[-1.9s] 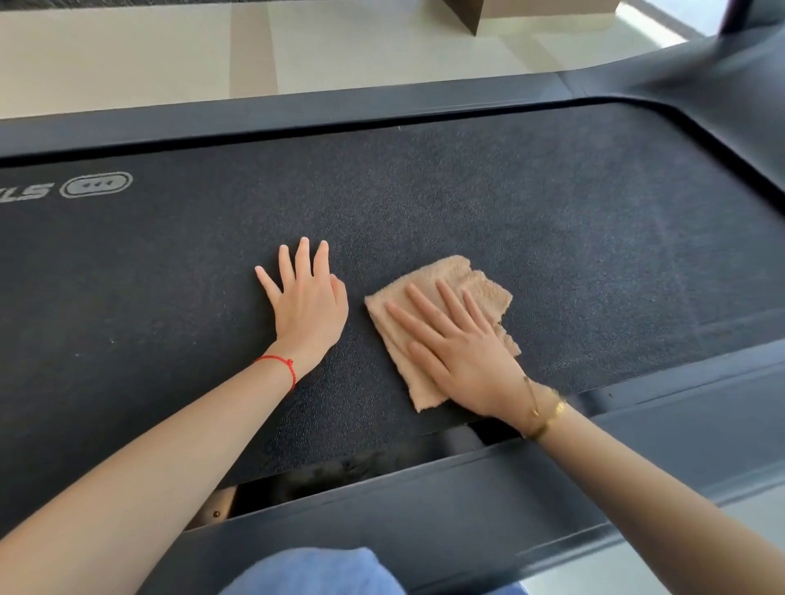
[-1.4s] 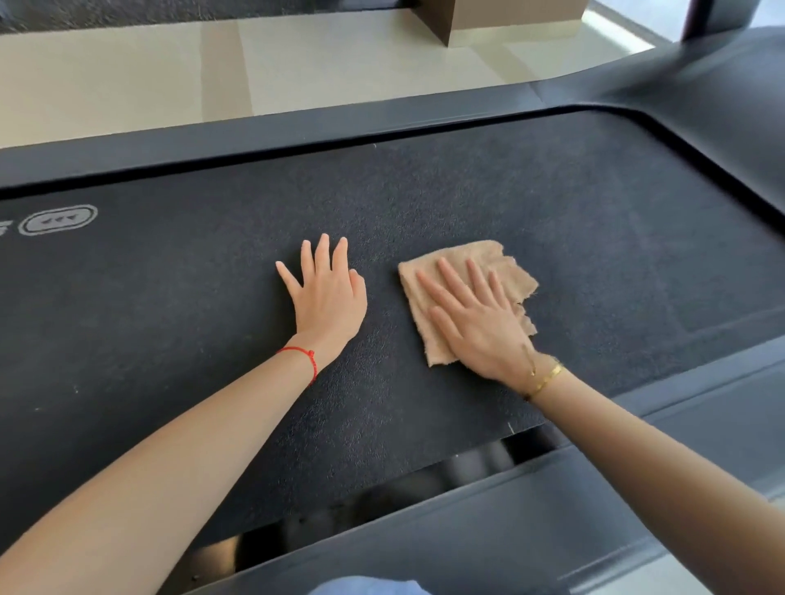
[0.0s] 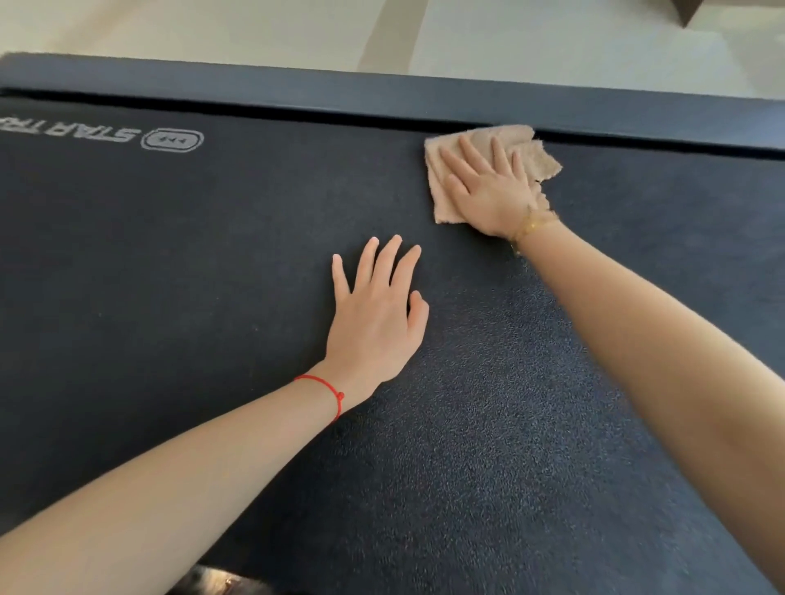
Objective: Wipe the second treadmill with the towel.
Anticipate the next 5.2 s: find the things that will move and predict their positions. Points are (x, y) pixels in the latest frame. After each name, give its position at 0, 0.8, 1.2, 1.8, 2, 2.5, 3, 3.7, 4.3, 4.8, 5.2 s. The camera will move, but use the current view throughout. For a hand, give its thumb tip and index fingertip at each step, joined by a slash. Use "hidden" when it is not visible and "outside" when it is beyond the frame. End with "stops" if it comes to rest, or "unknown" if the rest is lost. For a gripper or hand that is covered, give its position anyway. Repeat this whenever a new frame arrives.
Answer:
beige towel: (487, 174) (591, 331) (565, 418) (578, 503) (661, 544) (594, 563) (588, 521) (610, 516) (642, 504) (639, 289) (671, 258)
left hand: (413, 291)/(411, 246) (409, 293)/(409, 252) (427, 357)/(427, 302) (430, 372)/(429, 316) (430, 372)/(429, 315) (428, 374)/(428, 316) (428, 374)/(427, 317) (437, 361)/(436, 306) (483, 324)/(481, 273) (482, 318)/(473, 265) (483, 318)/(473, 267)
right hand: (450, 176)/(445, 151) (554, 328)/(553, 278) (519, 424)/(511, 357) (522, 508)/(514, 430) (612, 541)/(600, 460) (542, 569)/(528, 485) (535, 520)/(526, 446) (567, 525)/(552, 444) (595, 504)/(587, 429) (589, 283)/(593, 243) (631, 250)/(632, 214)

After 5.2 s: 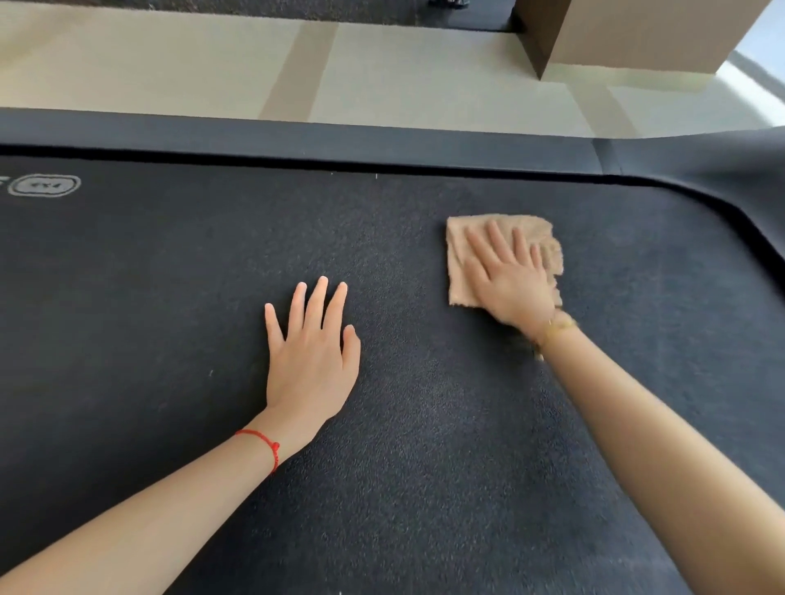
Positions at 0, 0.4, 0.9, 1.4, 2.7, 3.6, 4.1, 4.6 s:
beige towel: (503, 261) (416, 260) (386, 215) (489, 293) (599, 466) (761, 527) (711, 500) outside
left hand: (346, 326)/(337, 281) (347, 327)/(337, 283) (346, 324)/(338, 282) (348, 326)/(340, 285) (441, 376)/(436, 326) (504, 380)/(501, 328) (546, 378)/(544, 329) (549, 351)/(546, 304)
right hand: (471, 257)/(473, 228) (390, 267)/(379, 237) (355, 218)/(349, 194) (454, 296)/(449, 263) (554, 469)/(549, 411) (710, 509)/(718, 451) (657, 487)/(658, 428) (749, 406)/(763, 370)

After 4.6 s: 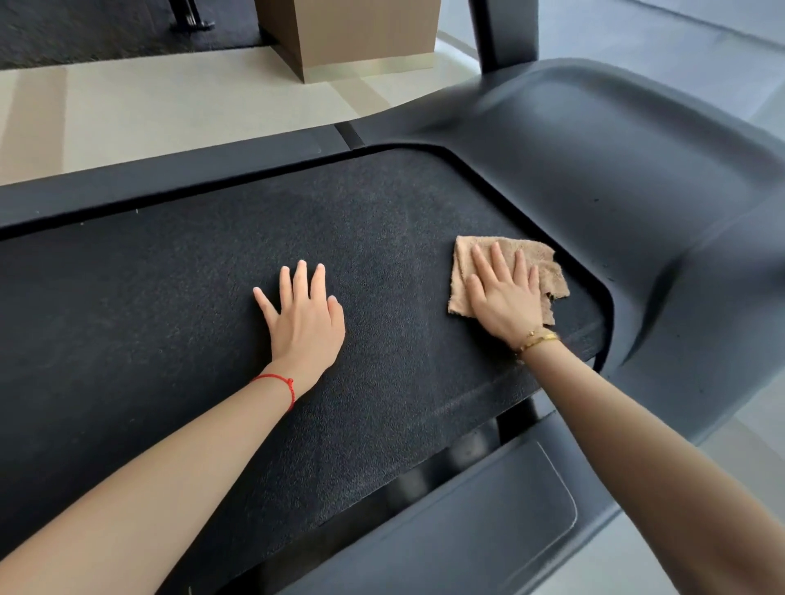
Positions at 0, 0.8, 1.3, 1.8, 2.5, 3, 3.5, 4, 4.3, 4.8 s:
beige towel: (504, 280) (401, 207) (341, 176) (409, 166) (478, 222) (485, 300) (475, 359) (473, 344) (483, 322) (439, 311)
left hand: (329, 297)/(316, 263) (324, 280)/(306, 250) (327, 277)/(306, 249) (326, 276)/(306, 248) (326, 280)/(309, 252) (338, 297)/(319, 267) (349, 314)/(329, 281) (349, 316)/(330, 282) (349, 316)/(329, 282) (343, 316)/(328, 281)
right hand: (471, 276)/(476, 249) (374, 211)/(370, 190) (314, 182)/(309, 165) (386, 168)/(387, 155) (456, 229)/(454, 208) (464, 311)/(451, 277) (453, 381)/(432, 339) (443, 364)/(428, 322) (460, 334)/(449, 298) (412, 328)/(398, 292)

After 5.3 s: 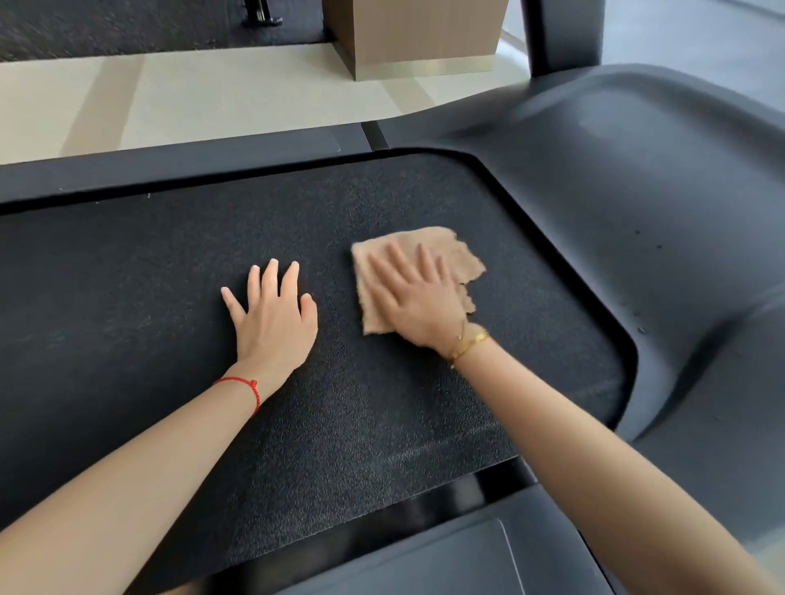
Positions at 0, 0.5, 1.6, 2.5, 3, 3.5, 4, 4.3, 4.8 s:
beige towel: (413, 278) (461, 207) (401, 267) (276, 342) (253, 288) (122, 378) outside outside outside
left hand: (302, 294)/(290, 260) (296, 291)/(281, 256) (300, 292)/(285, 258) (184, 411)/(166, 363) (84, 453)/(64, 404) outside outside outside outside
right hand: (377, 286)/(375, 254) (432, 209)/(438, 190) (372, 278)/(361, 246) (242, 372)/(220, 334) (211, 306)/(207, 274) (85, 402)/(63, 364) outside outside outside

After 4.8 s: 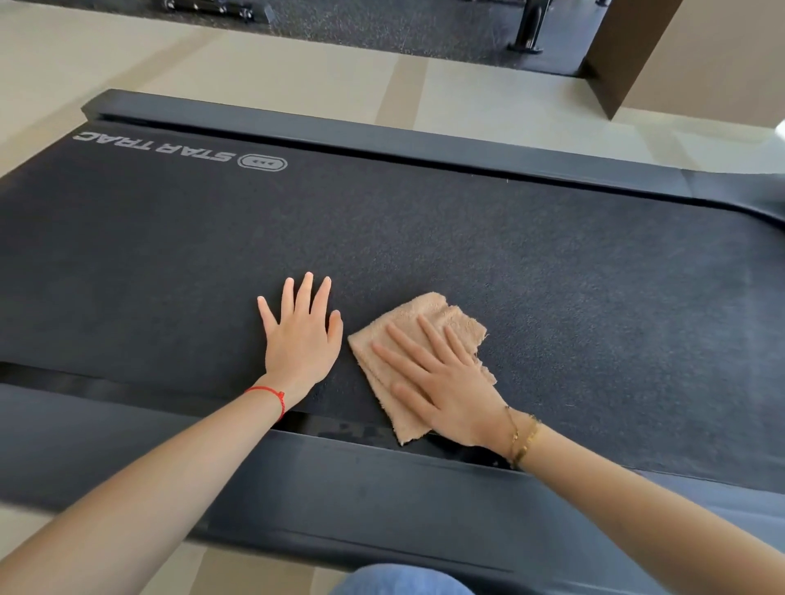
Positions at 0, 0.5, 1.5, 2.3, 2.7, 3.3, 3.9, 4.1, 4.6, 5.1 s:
beige towel: (418, 363) (445, 312) (352, 211) (364, 313) (330, 254) (268, 261) (199, 304) (244, 259) (171, 292) (246, 208)
left hand: (333, 313)/(323, 277) (332, 312)/(323, 279) (308, 288)/(296, 257) (279, 315)/(275, 279) (224, 300)/(221, 266) (101, 286)/(97, 255) (101, 290)/(94, 257) (102, 288)/(95, 256) (80, 278)/(73, 249) (81, 256)/(71, 227)
right hand: (398, 383)/(380, 343) (414, 319)/(408, 286) (326, 217)/(320, 199) (343, 332)/(322, 304) (299, 261)/(294, 238) (248, 268)/(239, 242) (183, 317)/(176, 285) (217, 262)/(219, 235) (143, 305)/(134, 276) (213, 209)/(221, 190)

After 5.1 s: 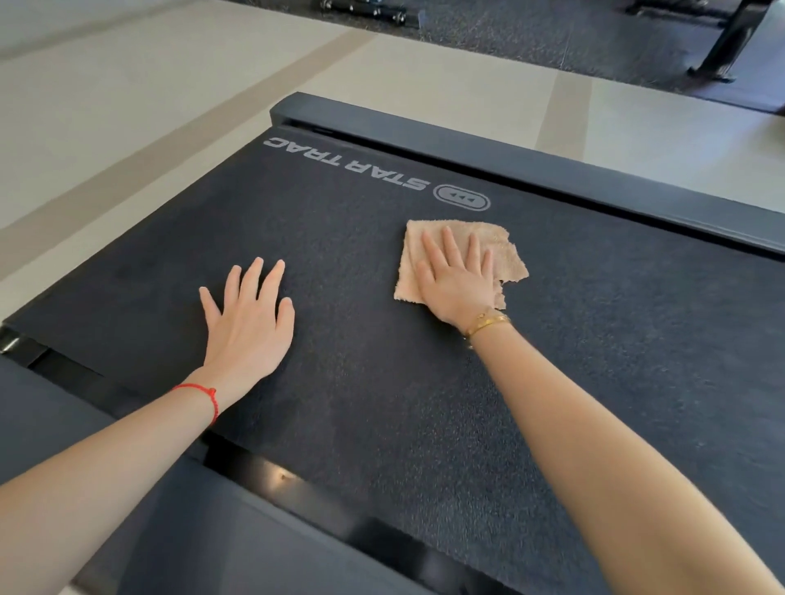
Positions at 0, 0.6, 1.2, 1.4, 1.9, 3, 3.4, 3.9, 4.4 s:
beige towel: (456, 264) (438, 216) (367, 230) (443, 230) (381, 365) (294, 248) (242, 295) (232, 297) (299, 220)
left hand: (282, 299)/(274, 261) (282, 299)/(273, 261) (285, 299)/(276, 262) (285, 300)/(276, 263) (257, 319)/(242, 282) (138, 288)/(134, 251) (134, 281)/(135, 244) (136, 286)/(136, 248) (150, 281)/(139, 243)
right hand: (422, 261)/(427, 235) (409, 215)/(412, 196) (345, 236)/(336, 212) (419, 235)/(415, 210) (353, 389)/(332, 343) (251, 253)/(259, 227) (211, 307)/(211, 272) (190, 304)/(201, 266) (260, 218)/(276, 198)

